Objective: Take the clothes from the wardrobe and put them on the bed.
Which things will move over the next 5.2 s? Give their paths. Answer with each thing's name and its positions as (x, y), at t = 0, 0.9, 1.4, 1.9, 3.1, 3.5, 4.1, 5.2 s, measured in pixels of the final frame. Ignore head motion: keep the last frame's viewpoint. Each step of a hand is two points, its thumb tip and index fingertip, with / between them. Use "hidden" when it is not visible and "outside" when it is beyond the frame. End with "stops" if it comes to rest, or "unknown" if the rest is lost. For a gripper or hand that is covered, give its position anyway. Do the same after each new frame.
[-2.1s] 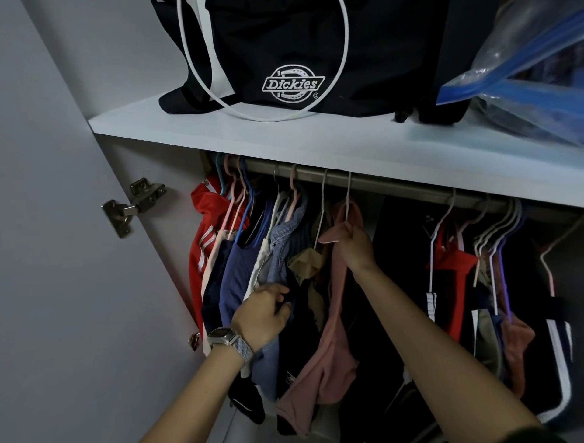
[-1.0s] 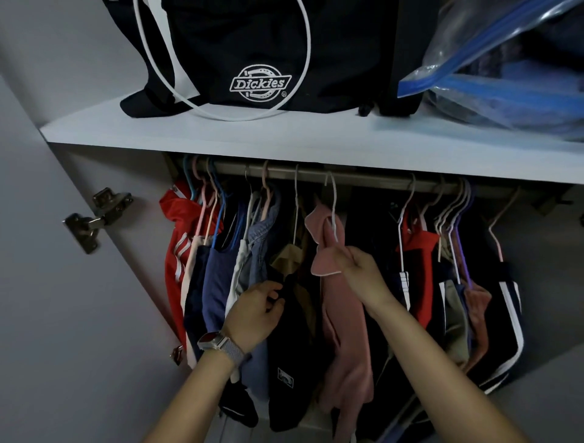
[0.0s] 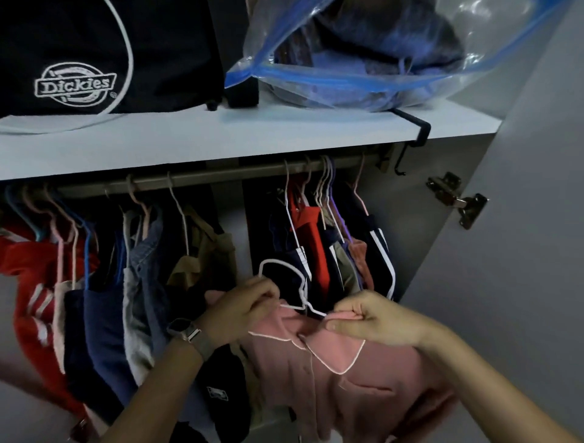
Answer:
pink pajama shirt on hanger: (333, 379) (292, 368) (241, 395) (201, 429) (187, 441) (205, 434) (267, 427) outside
navy white-striped pants on hanger: (278, 242) (278, 242) (278, 242) (278, 242) (288, 291) (290, 287) (305, 314) outside
left hand: (280, 300)/(279, 305) (258, 328)/(243, 321) (193, 358)/(180, 359) (147, 397)/(130, 404) (128, 414)/(110, 432) (163, 394)/(142, 398) (239, 370)/(222, 371) outside
right hand: (325, 325)/(355, 326) (339, 311)/(339, 288) (273, 317)/(270, 287) (225, 344)/(221, 330) (285, 225)/(282, 239) (298, 228)/(315, 245) (327, 289)/(359, 307) unknown

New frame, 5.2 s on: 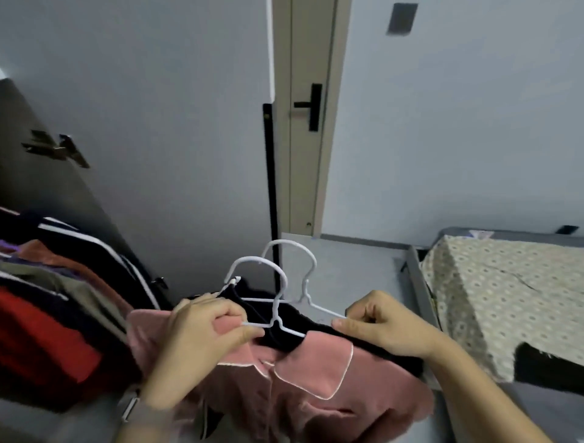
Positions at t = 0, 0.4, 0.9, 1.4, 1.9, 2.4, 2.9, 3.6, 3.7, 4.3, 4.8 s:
pink pajama shirt on hanger: (287, 393) (376, 401) (463, 426) (528, 431) (578, 430) outside outside outside outside outside outside
navy white-striped pants on hanger: (297, 324) (405, 338) (530, 384) outside outside outside outside (505, 385) stops
left hand: (263, 331)/(247, 319) (441, 334)/(408, 318) outside/(580, 346) outside outside outside outside outside outside outside outside
right hand: (328, 323)/(374, 334) (494, 339)/(552, 370) outside outside outside outside outside outside outside outside outside

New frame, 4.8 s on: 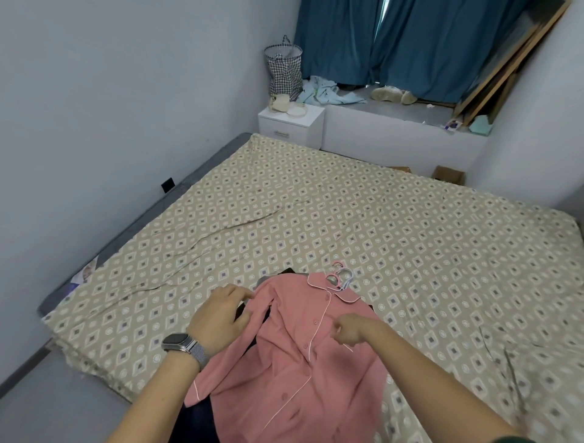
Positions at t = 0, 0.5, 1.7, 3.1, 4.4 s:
left hand: (251, 306)/(256, 291) (159, 375)/(165, 350) unknown
right hand: (340, 333)/(339, 339) (274, 337)/(269, 338) unknown

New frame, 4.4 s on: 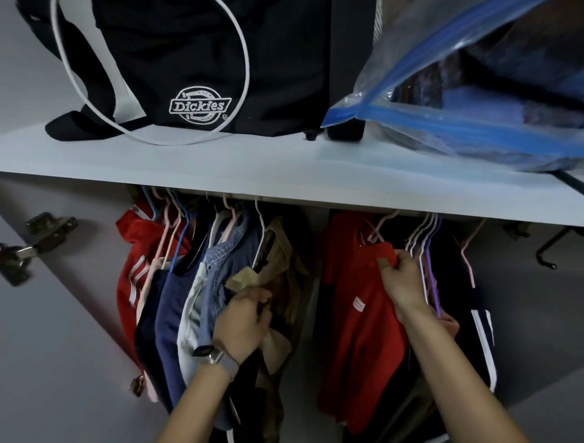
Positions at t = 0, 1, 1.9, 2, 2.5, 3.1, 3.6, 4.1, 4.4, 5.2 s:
red polo shirt on hanger: (363, 320) (338, 365) (357, 377) (358, 380) (363, 389) (369, 439) outside hidden hidden hidden
khaki and black jacket on hanger: (272, 320) (274, 323) (292, 335) (297, 343) (291, 360) (288, 420) outside outside outside hidden
left hand: (267, 308)/(272, 294) (259, 285)/(252, 287) (275, 292)/(267, 317) (285, 305)/(271, 331) (278, 349)/(275, 379) (276, 406)/outside outside outside unknown
right hand: (378, 257)/(377, 256) (351, 323)/(351, 317) (364, 336)/(361, 328) (361, 337)/(359, 330) (361, 350)/(363, 350) (371, 404)/(375, 400) outside unknown

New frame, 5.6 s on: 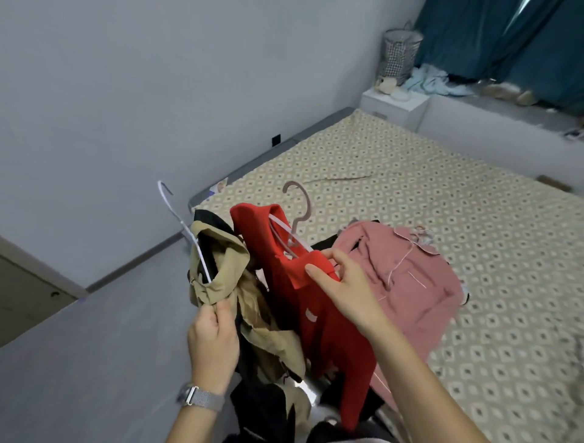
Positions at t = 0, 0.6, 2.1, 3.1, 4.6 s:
red polo shirt on hanger: (306, 297) (399, 256) (483, 232) hidden hidden
khaki and black jacket on hanger: (251, 329) (347, 270) (394, 237) (394, 270) hidden
left hand: (225, 294)/(222, 327) (316, 240)/(325, 264) (407, 219)/(410, 225) (306, 269)/(307, 269) unknown
right hand: (305, 265)/(309, 264) (424, 222)/(422, 220) (419, 186)/(422, 190) (360, 241)/(354, 242) unknown

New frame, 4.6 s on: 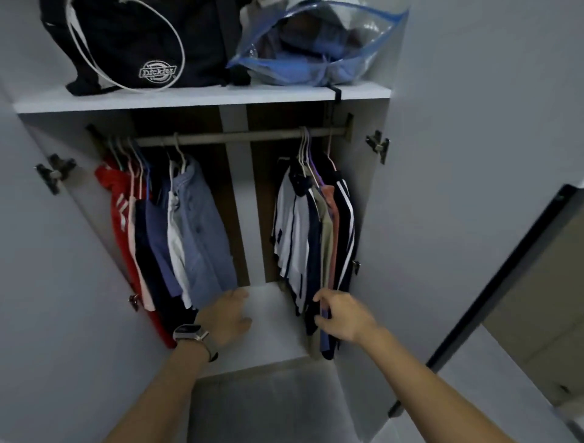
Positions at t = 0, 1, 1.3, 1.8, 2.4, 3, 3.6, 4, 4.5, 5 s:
blue denim shirt on hanger: (203, 237) (203, 237) (205, 237) (211, 235) (233, 233) (227, 238) (225, 227) (242, 231) (252, 252) (260, 319)
gray and navy jacket on hanger: (297, 233) (297, 233) (297, 233) (297, 233) (298, 234) (291, 232) (284, 231) (287, 243) (291, 261) (306, 346)
left hand: (257, 314)/(245, 288) (190, 210)/(182, 211) (198, 193)/(177, 182) (199, 180)/(194, 179) (218, 180)/(215, 179) (220, 184)/(218, 183) (216, 175)/(217, 168) (237, 191)/(238, 188) (250, 217)/(248, 212) (281, 271)/(281, 269)
right hand: (315, 314)/(315, 298) (235, 224)/(232, 215) (247, 219)/(245, 211) (278, 201)/(277, 191) (296, 194)/(305, 185) (284, 171)/(280, 174) (271, 176)/(266, 183) (276, 185)/(271, 189) (278, 210)/(271, 208) (304, 285)/(303, 295)

